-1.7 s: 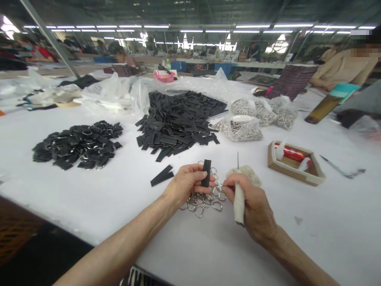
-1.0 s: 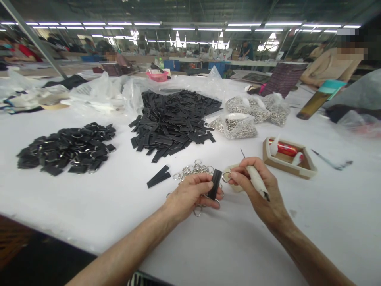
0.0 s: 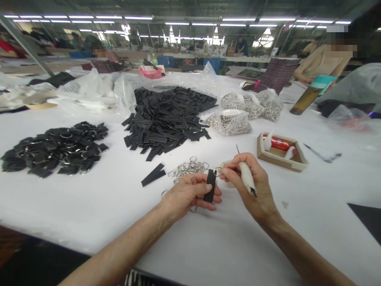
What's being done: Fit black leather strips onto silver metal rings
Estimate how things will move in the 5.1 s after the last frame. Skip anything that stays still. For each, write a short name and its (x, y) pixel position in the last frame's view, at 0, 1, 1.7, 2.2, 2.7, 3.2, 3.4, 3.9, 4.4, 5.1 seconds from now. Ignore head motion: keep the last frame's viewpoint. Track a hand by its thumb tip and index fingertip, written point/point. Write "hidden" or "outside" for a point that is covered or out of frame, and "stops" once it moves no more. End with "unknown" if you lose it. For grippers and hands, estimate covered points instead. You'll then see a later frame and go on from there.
white-handled awl: (246, 176) (246, 174) (244, 178) (217, 198) (226, 199) (236, 185) stops
black leather strip: (210, 186) (212, 178) (210, 182) (201, 173) (202, 177) (210, 175) (211, 176) (211, 177) (211, 179) (211, 182)
silver metal ring: (218, 172) (219, 177) (212, 180) (202, 174) (205, 182) (215, 178) (215, 178) hidden hidden hidden
left hand: (215, 187)/(219, 186) (208, 181)/(217, 183) (214, 183)/(210, 165) (203, 180)/(205, 172) (205, 177)/(200, 176) (218, 185)/(220, 179) (219, 186)/(221, 179) (215, 185)/(217, 185) (214, 187)/(218, 186) (216, 189)/(219, 175)
right hand: (226, 169)/(232, 167) (227, 170)/(233, 171) (226, 173)/(231, 173) (210, 189)/(205, 195) (214, 188)/(210, 187) (221, 177)/(224, 173) (220, 178)/(223, 174) (217, 179)/(222, 175) (217, 181)/(222, 174) (218, 183)/(222, 177)

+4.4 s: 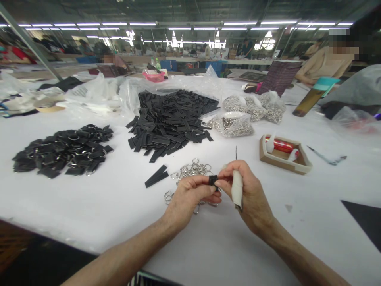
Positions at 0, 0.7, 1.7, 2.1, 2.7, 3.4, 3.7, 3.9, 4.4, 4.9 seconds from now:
white-handled awl: (237, 187) (238, 187) (238, 188) (237, 188) (237, 189) (261, 181) (294, 165) (301, 163) (273, 165) (273, 165)
left hand: (216, 188)/(220, 187) (219, 190)/(221, 177) (216, 184)/(219, 189) (217, 184)/(222, 190) (217, 186)/(222, 191) (215, 184)/(218, 189) (215, 183)/(217, 188) (215, 183)/(218, 188) (219, 186)/(221, 191) (219, 186)/(222, 192)
right hand: (220, 182)/(224, 176) (220, 184)/(225, 178) (220, 183)/(225, 180) (220, 184)/(226, 180) (221, 184)/(225, 182) (233, 173)/(238, 175) (263, 156)/(256, 165) (264, 159)/(263, 169) (253, 167)/(253, 173) (253, 166)/(254, 173)

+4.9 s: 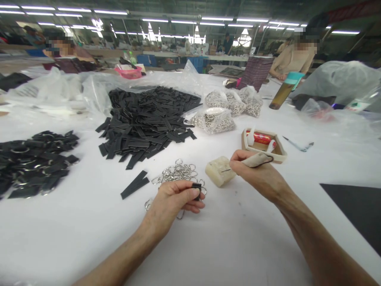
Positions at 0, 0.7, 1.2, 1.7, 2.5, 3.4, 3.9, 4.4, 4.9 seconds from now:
white-handled awl: (253, 160) (250, 167) (245, 170) (267, 163) (233, 198) (225, 205) (221, 208) (213, 210) (208, 206)
black leather strip: (196, 190) (198, 190) (200, 192) (195, 194) (184, 189) hidden hidden hidden hidden
silver metal ring: (203, 191) (203, 195) (205, 198) (201, 194) (191, 190) hidden hidden hidden hidden
black leather strip: (136, 188) (136, 188) (136, 188) (136, 188) (136, 188) (136, 188) (138, 184) (168, 179) (161, 160)
left hand: (201, 189)/(205, 195) (202, 193)/(207, 194) (204, 195)/(209, 198) (201, 196)/(203, 202) (194, 191)/(195, 194) (74, 198)/(81, 195) (132, 194)/(137, 195) (165, 186)/(169, 174) (162, 161)/(162, 159)
right hand: (234, 164)/(236, 171) (225, 169)/(227, 178) (219, 175)/(223, 182) (233, 165)/(237, 175) (221, 187)/(213, 180) unknown

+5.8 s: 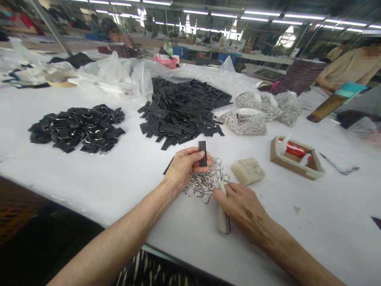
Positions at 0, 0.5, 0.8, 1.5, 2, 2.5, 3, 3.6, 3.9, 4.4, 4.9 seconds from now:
white-handled awl: (223, 207) (253, 187) (254, 183) (246, 192) (236, 196) (242, 197) (251, 183) (253, 179) (254, 180) stops
black leather strip: (202, 153) (219, 167) (227, 179) (227, 180) (219, 167) (224, 170) (229, 168) (233, 166) (233, 167) (234, 169) (232, 172)
silver metal ring: hidden (239, 170) (240, 169) (231, 173) (218, 166) (224, 173) hidden hidden hidden hidden hidden
left hand: (205, 155)/(207, 153) (221, 170)/(224, 170) (227, 182)/(234, 184) (228, 181)/(227, 160) (220, 171)/(220, 164) (222, 172)/(220, 167) (229, 168)/(232, 175) (234, 174)/(234, 176) (234, 173)/(233, 179) (234, 174)/(237, 177) (236, 177)/(236, 173)
right hand: (228, 199)/(222, 204) (248, 175)/(243, 174) (247, 172)/(244, 173) (240, 178)/(235, 168) (234, 184)/(226, 186) (234, 185)/(230, 191) (235, 175)/(240, 173) (237, 173)/(244, 172) (238, 172)/(245, 172) (238, 174)/(242, 169) (237, 176)/(242, 172)

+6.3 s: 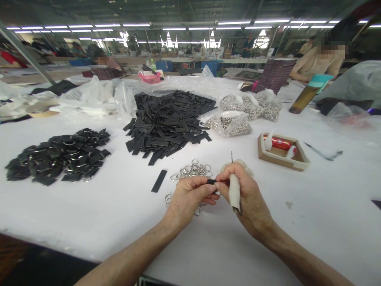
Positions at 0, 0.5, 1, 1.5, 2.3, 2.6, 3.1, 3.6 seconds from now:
white-handled awl: (235, 190) (245, 186) (281, 167) (284, 159) (270, 162) (293, 161) (269, 169) (261, 170)
black leather strip: (211, 183) (210, 184) (206, 183) (211, 182) (213, 185) (215, 186) (218, 189) (219, 193)
silver metal ring: hidden (217, 187) (214, 186) (219, 184) (221, 187) (220, 189) (222, 195) (223, 200)
left hand: (218, 186)/(218, 189) (215, 184)/(217, 188) (212, 183)/(215, 187) (215, 183)/(218, 187) (217, 184)/(220, 190) (219, 188)/(222, 192) (221, 193)/(227, 195) (222, 196)/(227, 202)
right hand: (221, 183)/(222, 182) (224, 179)/(230, 178) (255, 157)/(255, 156) (255, 163)/(259, 166) (250, 167)/(251, 171) (255, 165)/(260, 169) (239, 174)/(245, 178) (233, 177)/(239, 180)

